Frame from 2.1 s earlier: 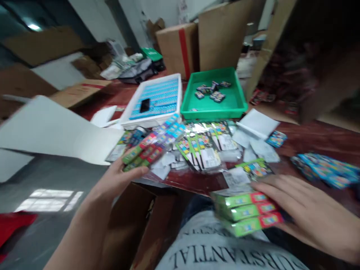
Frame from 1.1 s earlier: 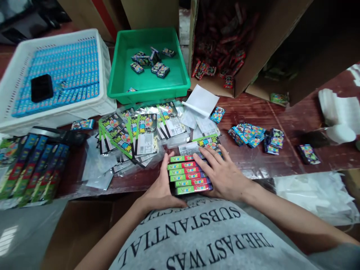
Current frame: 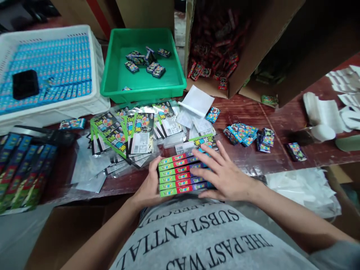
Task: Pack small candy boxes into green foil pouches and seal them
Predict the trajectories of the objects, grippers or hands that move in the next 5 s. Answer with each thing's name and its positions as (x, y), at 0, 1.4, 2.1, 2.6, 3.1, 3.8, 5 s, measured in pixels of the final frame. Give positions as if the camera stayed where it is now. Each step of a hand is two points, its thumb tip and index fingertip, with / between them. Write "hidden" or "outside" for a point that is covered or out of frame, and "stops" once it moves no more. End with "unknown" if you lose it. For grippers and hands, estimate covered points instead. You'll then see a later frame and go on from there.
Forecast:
stack of filled green candy pouches: (184, 174) hidden outside outside outside outside outside
stack of filled green candy pouches: (24, 173) (24, 173) (24, 173) (24, 173) (24, 173) (32, 193) (26, 201)
left hand: (174, 194)/(160, 157) outside outside outside (34, 208)/outside (2, 229)/outside (32, 219)/outside

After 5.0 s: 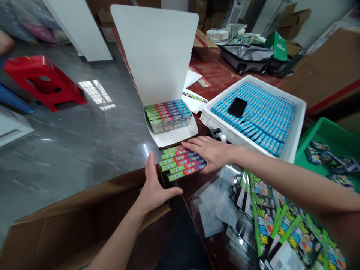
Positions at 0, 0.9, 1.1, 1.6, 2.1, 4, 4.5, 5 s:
stack of filled green candy pouches: (183, 163) (178, 160) (177, 158) (167, 127) (168, 133) (183, 155) hidden hidden
green printed display box with white inside: (166, 109) (166, 109) (166, 109) (166, 109) (162, 108) (181, 133) (184, 146) (189, 143)
left hand: (181, 187)/(154, 149) (178, 177)/(156, 143) (167, 175)/(145, 141) (162, 142)/(155, 130) (155, 147)/(153, 133) (122, 88)/(154, 100) (179, 171)/(187, 150) (179, 167)/(188, 148)
right hand: (200, 173)/(181, 143) (186, 176)/(181, 135) (189, 172)/(175, 140) (174, 138)/(165, 110) (178, 142)/(165, 119) (211, 118)/(199, 108) (205, 160)/(192, 149) (207, 156)/(195, 152)

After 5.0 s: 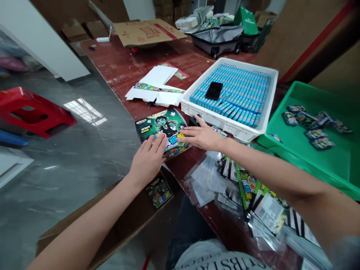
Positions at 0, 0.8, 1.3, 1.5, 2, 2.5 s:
left hand: (165, 158)/(170, 140) (175, 149)/(175, 138) (177, 150)/(175, 137) (176, 149)/(175, 137) (178, 161)/(176, 139) (180, 148)/(175, 138)
right hand: (188, 143)/(177, 142) (209, 127)/(210, 134) (210, 134)/(212, 137) (210, 138)/(212, 141) (195, 154)/(194, 143) (182, 152)/(188, 146)

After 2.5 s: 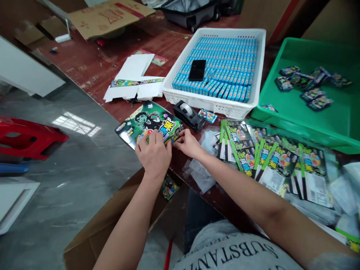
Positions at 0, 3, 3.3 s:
left hand: (169, 142)/(162, 133) (161, 151)/(159, 145) (126, 145)/(105, 131)
right hand: (174, 145)/(180, 137) (131, 131)/(135, 125) (165, 106)/(165, 102)

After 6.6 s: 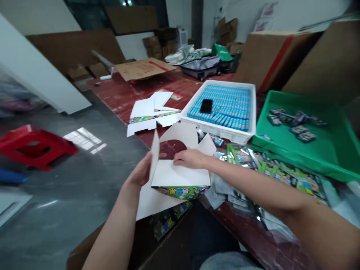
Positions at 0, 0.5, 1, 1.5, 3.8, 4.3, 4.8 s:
white folding display box with printed sides: (177, 171) (170, 171) (174, 173) (172, 183) hidden hidden hidden
bunch of small dark purple candy boxes: (295, 124) (295, 124) (295, 124) (295, 124) (295, 124) (293, 119) (300, 136)
left hand: (155, 150)/(163, 153) (160, 155)/(149, 149) (164, 160)/(153, 152) unknown
right hand: (174, 162)/(174, 164) (176, 163)/(171, 162) (187, 161)/(193, 140) (177, 178)/(176, 167) (313, 107)/(321, 107) (294, 113)/(298, 116) (304, 126)/(306, 124)

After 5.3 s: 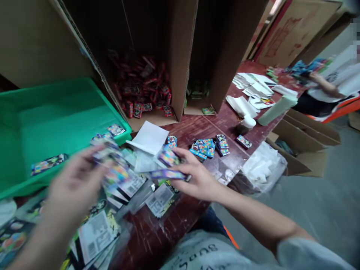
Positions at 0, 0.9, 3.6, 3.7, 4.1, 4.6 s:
bunch of small dark purple candy boxes: (143, 164) (194, 176) hidden hidden (211, 175) (211, 175)
left hand: (112, 164)/(102, 148) (200, 196)/(184, 165) unknown
right hand: (169, 184)/(162, 174) (201, 199)/(191, 165) unknown

